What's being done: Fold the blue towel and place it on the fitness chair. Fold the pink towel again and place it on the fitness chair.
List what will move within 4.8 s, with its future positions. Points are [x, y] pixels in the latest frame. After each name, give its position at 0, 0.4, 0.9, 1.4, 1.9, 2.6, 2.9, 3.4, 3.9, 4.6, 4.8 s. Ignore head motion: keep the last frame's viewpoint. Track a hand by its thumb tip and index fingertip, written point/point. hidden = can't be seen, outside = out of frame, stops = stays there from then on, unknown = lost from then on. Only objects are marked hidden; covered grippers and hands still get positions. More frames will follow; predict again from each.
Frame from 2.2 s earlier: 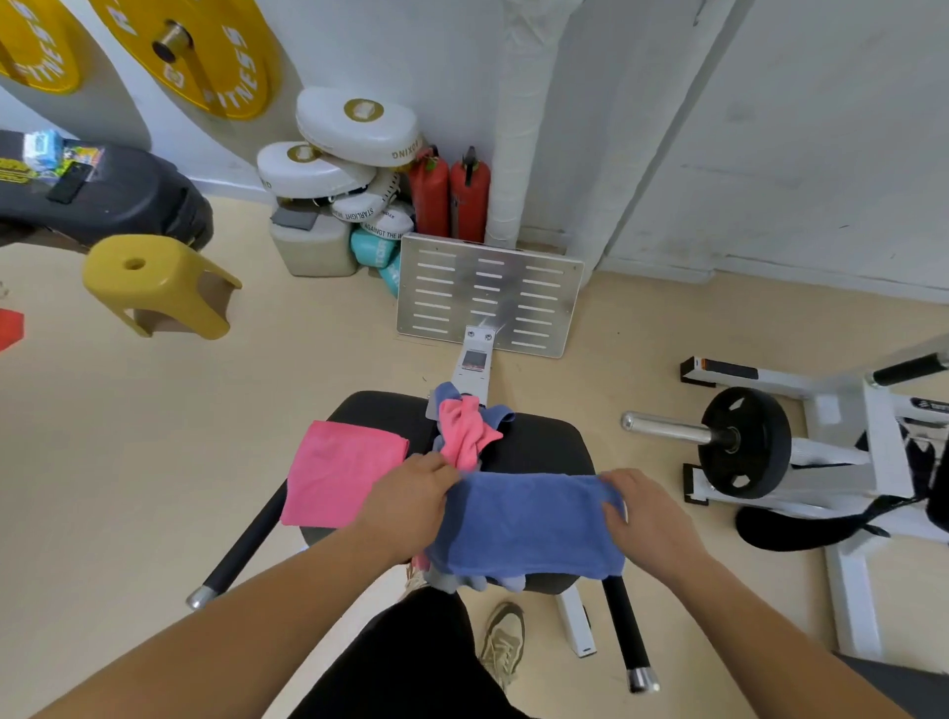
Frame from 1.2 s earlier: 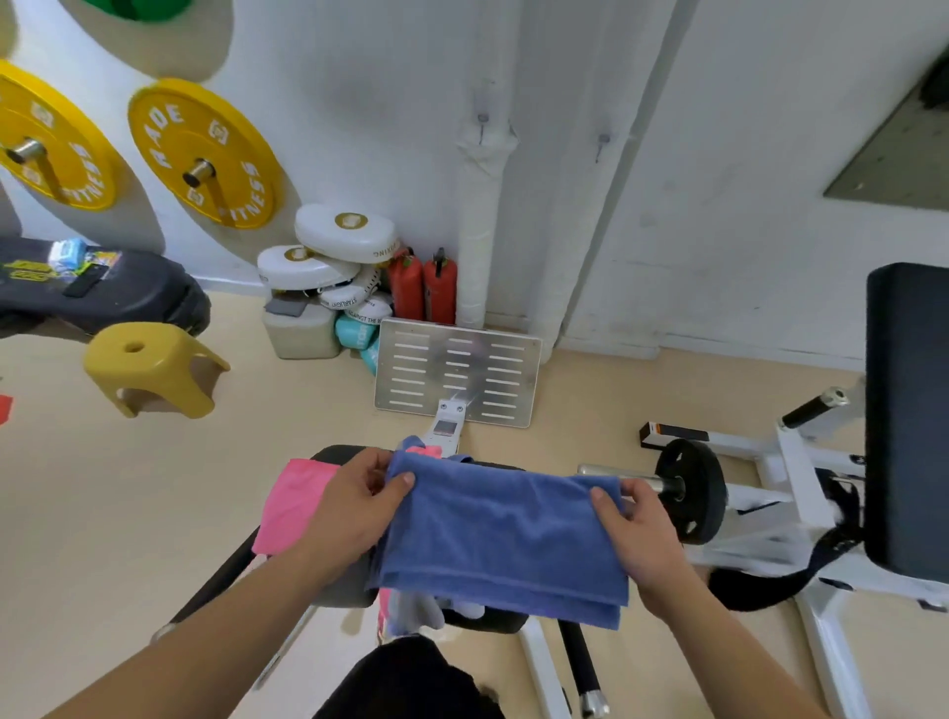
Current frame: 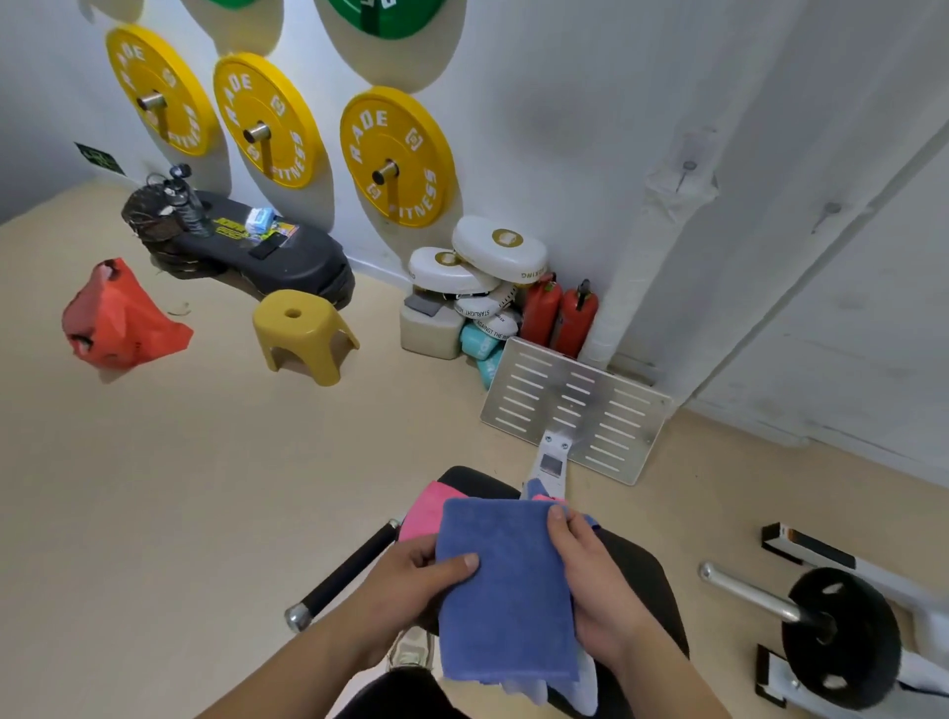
blue towel: [506, 589] [456, 531] [459, 539] [460, 540] [447, 534] stops
pink towel: [549, 501] [549, 501] [549, 501] [549, 501] [539, 538] [624, 641] outside outside outside outside outside
left hand: [480, 559]/[482, 556] [425, 498]/[430, 493] [415, 582]/[444, 530] [411, 586]/[436, 539] [468, 536]/[483, 527] [621, 604]/[620, 566] outside outside outside outside outside
right hand: [548, 510]/[531, 506] [483, 524]/[499, 477] [481, 528]/[505, 491] [464, 559]/[485, 522] [550, 546]/[549, 557] [684, 611]/[687, 639] outside outside outside outside outside

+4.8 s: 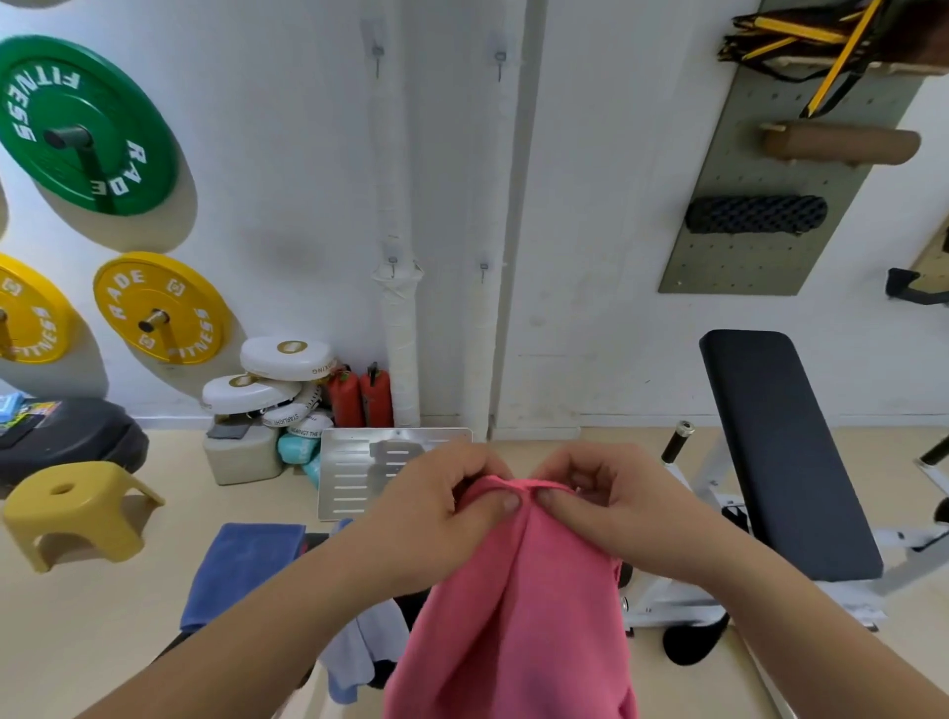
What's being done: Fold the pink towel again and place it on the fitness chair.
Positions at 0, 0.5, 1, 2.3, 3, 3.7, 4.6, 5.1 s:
pink towel: [519, 608] [467, 512] [468, 582] [470, 687] [429, 687] [423, 656] [485, 542] [419, 585]
left hand: [513, 490]/[511, 491] [379, 435]/[391, 434] [383, 467]/[400, 469] [471, 561]/[494, 581] [467, 598]/[481, 592] [410, 530]/[421, 548] [315, 473]/[337, 462] [290, 479]/[309, 475]
right hand: [546, 494]/[531, 499] [641, 496]/[608, 496] [567, 518]/[562, 535] [482, 557]/[481, 566] [474, 624]/[459, 646] [464, 634]/[455, 618] [608, 455]/[587, 469] [522, 464]/[509, 477]

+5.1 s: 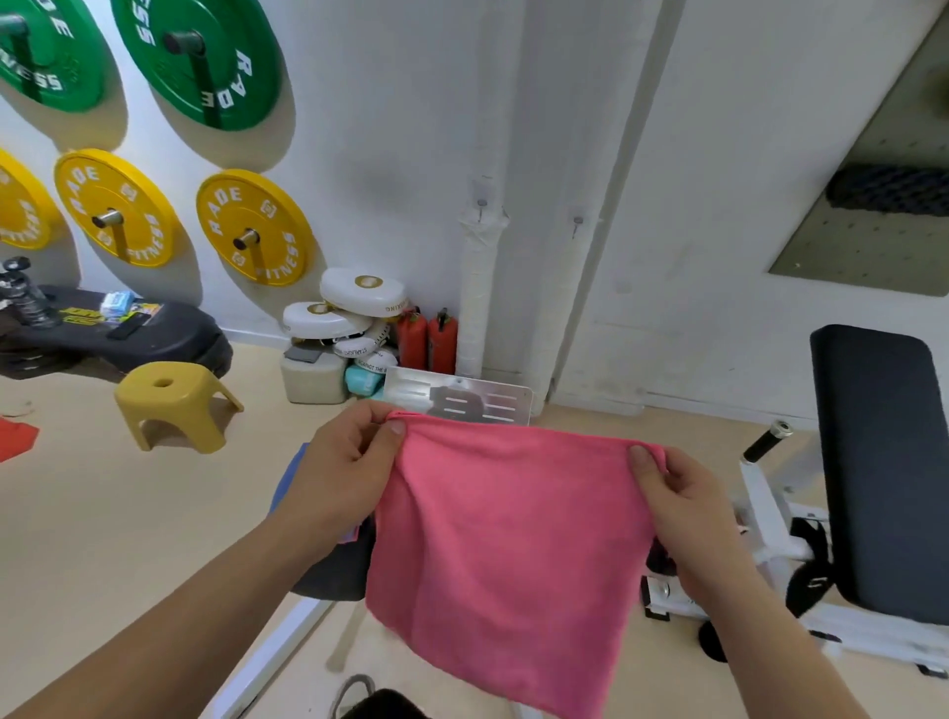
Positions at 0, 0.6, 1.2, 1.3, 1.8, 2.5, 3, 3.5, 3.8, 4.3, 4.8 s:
pink towel: [512, 549] [470, 492] [458, 463] [457, 464] [461, 521] [467, 541] [480, 492] [421, 457] [380, 439] [313, 436] [312, 468]
left hand: [393, 418]/[412, 418] [390, 446]/[391, 461] [403, 411]/[411, 414] [399, 414]/[410, 416] [367, 536]/[387, 536] [405, 506]/[413, 500] [414, 462]/[409, 467] [421, 424]/[430, 427] [371, 430]/[395, 406] [303, 417]/[308, 428] [287, 466]/[287, 454]
right hand: [638, 446]/[620, 457] [537, 451]/[529, 465] [543, 432]/[533, 430] [544, 440]/[530, 431] [546, 563]/[538, 568] [524, 543]/[527, 527] [549, 483]/[549, 481] [425, 427]/[423, 451] [392, 417]/[383, 421] [357, 410]/[346, 423] [341, 463]/[352, 451]

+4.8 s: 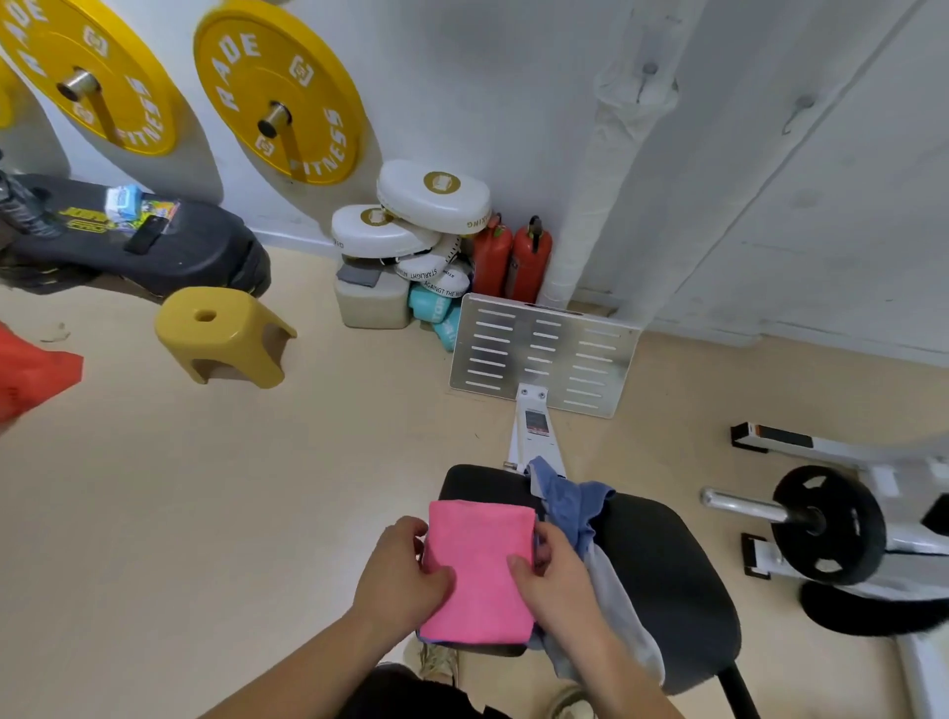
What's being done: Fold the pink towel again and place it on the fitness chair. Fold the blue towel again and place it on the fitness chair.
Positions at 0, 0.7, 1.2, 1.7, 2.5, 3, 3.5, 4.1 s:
blue towel: [569, 504] [569, 504] [571, 528] [708, 657] outside outside outside outside
left hand: [444, 568]/[433, 536] [483, 577]/[501, 550] [496, 571]/[516, 552] [517, 615]/[524, 567] outside outside outside outside
right hand: [513, 557]/[519, 529] [577, 537]/[577, 542] [591, 532]/[600, 542] [814, 606]/[802, 609] outside outside outside outside

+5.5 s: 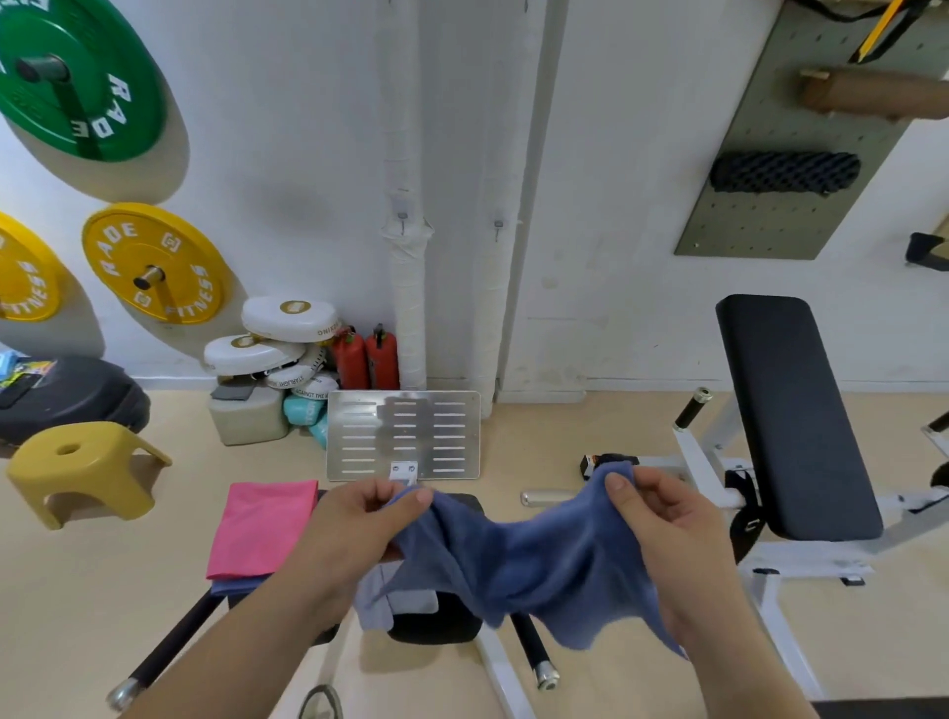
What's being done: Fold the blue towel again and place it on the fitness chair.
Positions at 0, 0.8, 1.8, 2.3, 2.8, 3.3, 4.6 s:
blue towel: [534, 560] [504, 626] [482, 663] [490, 609] [493, 592] [490, 553] [416, 507]
left hand: [425, 496]/[420, 514] [502, 544]/[522, 536] [520, 572]/[527, 575] [491, 525]/[509, 538] [438, 457]/[458, 464] [365, 476]/[375, 476] [344, 474]/[362, 474]
right hand: [611, 478]/[605, 479] [517, 544]/[506, 536] [525, 598]/[501, 564] [520, 618]/[529, 592] [572, 619]/[574, 621] [628, 541]/[625, 549] [509, 479]/[492, 476]

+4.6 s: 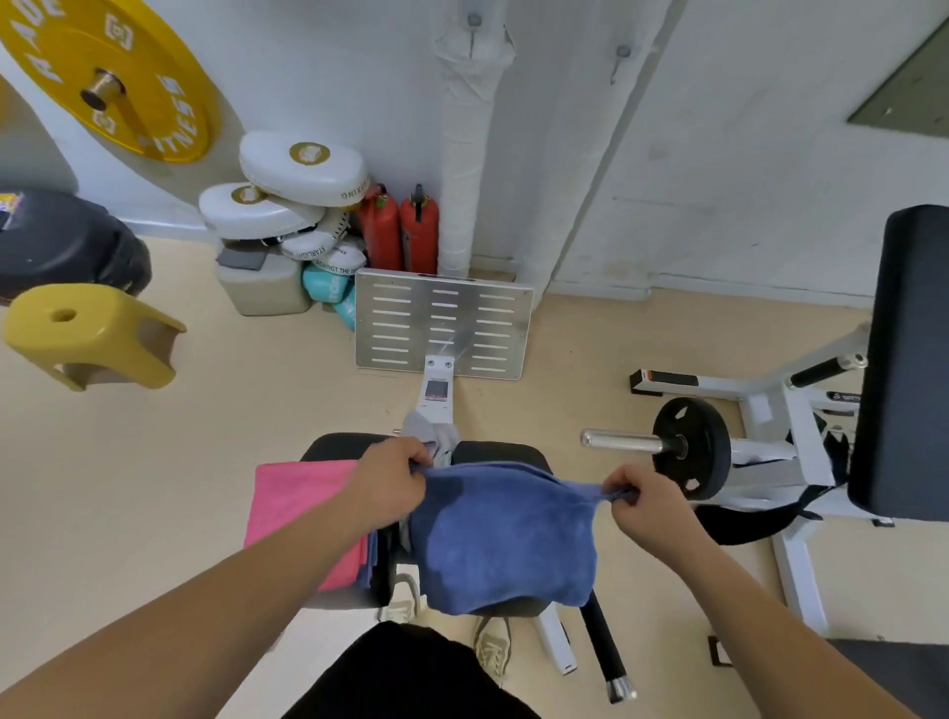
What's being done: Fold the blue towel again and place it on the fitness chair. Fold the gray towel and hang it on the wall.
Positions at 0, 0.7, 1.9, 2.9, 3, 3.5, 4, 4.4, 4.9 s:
blue towel: [504, 534] [537, 573] [560, 645] [93, 591] [136, 569] [188, 556] [231, 531] [246, 526] [246, 526]
gray towel: [430, 437] [430, 437] [430, 437] [430, 437] [430, 437] [430, 437] [430, 437] [430, 437] [431, 523]
left hand: [407, 475]/[430, 475] [432, 564]/[444, 555] [404, 501]/[412, 513] [245, 508]/[242, 505] [253, 511]/[247, 501] [251, 524]/[237, 487] [302, 568]/[318, 510] [316, 541]/[329, 521] [376, 576]/[393, 557]
right hand: [627, 506]/[605, 501] [599, 565]/[605, 578] [565, 482]/[568, 472] [314, 464]/[314, 465] [319, 488]/[326, 476] [334, 504]/[343, 487] [345, 525]/[346, 505] [428, 533]/[440, 506] [505, 514]/[497, 524]

